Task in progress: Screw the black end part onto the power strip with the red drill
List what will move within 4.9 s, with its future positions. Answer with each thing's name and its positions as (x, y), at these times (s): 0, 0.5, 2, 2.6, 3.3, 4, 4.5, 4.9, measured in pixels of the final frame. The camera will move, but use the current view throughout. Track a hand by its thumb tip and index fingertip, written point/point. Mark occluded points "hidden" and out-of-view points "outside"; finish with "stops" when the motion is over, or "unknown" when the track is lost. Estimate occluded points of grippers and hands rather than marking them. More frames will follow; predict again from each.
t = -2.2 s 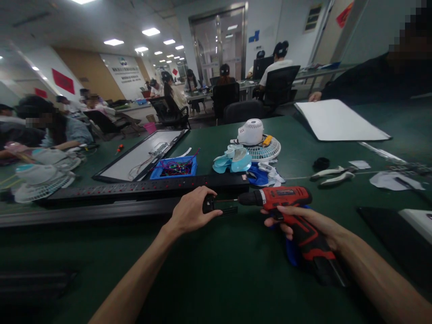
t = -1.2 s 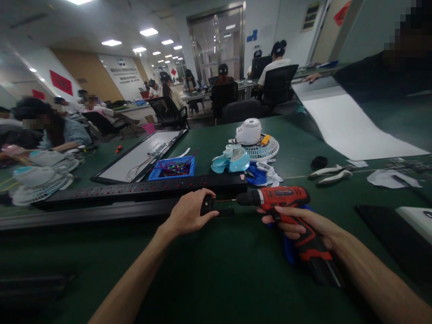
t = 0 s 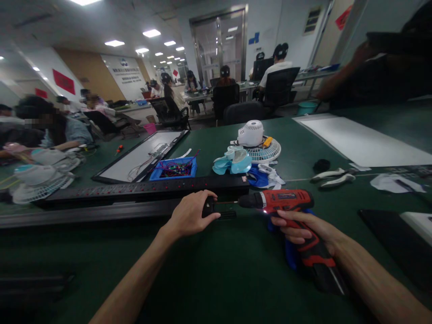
right hand: (276, 210)/(285, 224) (275, 211)/(285, 224) (274, 210)/(276, 224) (276, 201)/(270, 221) (275, 209)/(265, 218) (274, 208)/(283, 223) stops

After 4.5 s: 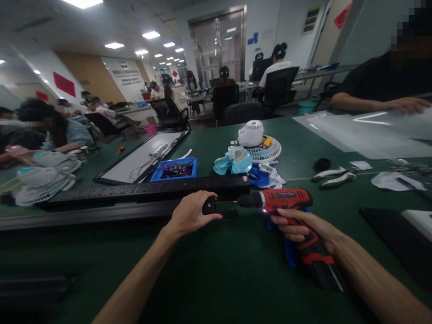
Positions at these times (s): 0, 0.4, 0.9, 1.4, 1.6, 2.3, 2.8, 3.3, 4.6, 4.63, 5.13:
left hand: (220, 217)/(217, 198) (221, 217)/(218, 198) (222, 217)/(219, 197) (221, 217)/(219, 197) (221, 217)/(218, 197) (220, 214)/(218, 197) (220, 214)/(220, 192) (219, 213)/(221, 188) stops
right hand: (276, 210)/(286, 224) (278, 210)/(287, 223) (280, 209)/(279, 221) (279, 212)/(268, 211) (279, 212)/(268, 209) (279, 212)/(268, 212) (278, 209)/(276, 220) (276, 210)/(285, 221) stops

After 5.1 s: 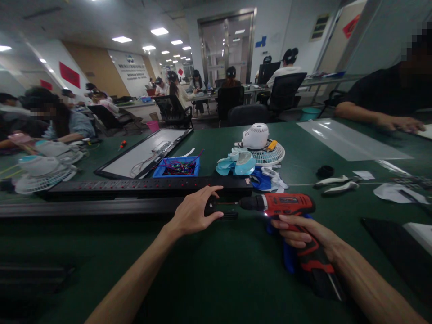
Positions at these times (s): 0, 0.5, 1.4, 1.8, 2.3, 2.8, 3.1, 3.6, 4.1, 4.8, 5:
left hand: (220, 214)/(223, 188) (221, 214)/(223, 188) (221, 218)/(220, 189) (220, 217)/(217, 198) stops
right hand: (278, 215)/(285, 226) (280, 215)/(286, 227) (278, 212)/(269, 225) (278, 216)/(278, 226) (277, 215)/(286, 228) (277, 214)/(280, 225) (278, 208)/(275, 226) (279, 212)/(273, 222) (278, 214)/(285, 227) stops

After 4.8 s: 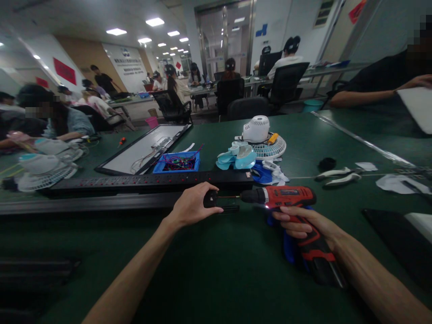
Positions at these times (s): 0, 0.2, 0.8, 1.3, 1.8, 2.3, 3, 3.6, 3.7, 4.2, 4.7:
left hand: (221, 210)/(218, 191) (222, 210)/(219, 191) (223, 210)/(220, 191) (224, 211)/(221, 191) (224, 211)/(221, 191) (224, 211)/(221, 191) (225, 212)/(222, 185) (222, 208)/(225, 184) (224, 209)/(224, 184) (226, 210)/(219, 193) (221, 209)/(219, 192)

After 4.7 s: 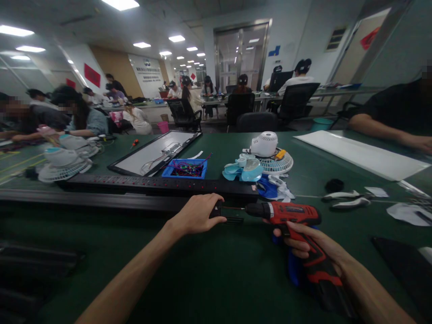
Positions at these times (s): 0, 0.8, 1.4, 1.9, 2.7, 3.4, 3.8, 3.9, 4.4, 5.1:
right hand: (285, 223)/(274, 221) (285, 222)/(275, 221) (285, 224)/(278, 220) (286, 222)/(275, 219) (285, 225)/(273, 222) (285, 225)/(272, 221) (284, 225)/(276, 225) (284, 225)/(274, 222) (283, 225)/(278, 237) (284, 226)/(278, 238)

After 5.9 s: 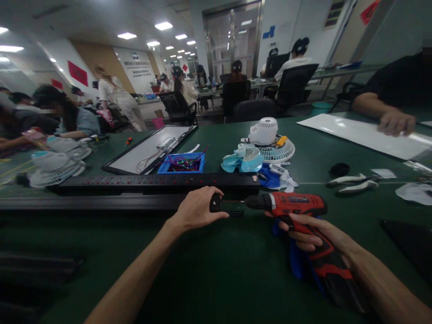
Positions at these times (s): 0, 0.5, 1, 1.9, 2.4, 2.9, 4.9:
right hand: (287, 213)/(279, 215) (287, 210)/(294, 224) stops

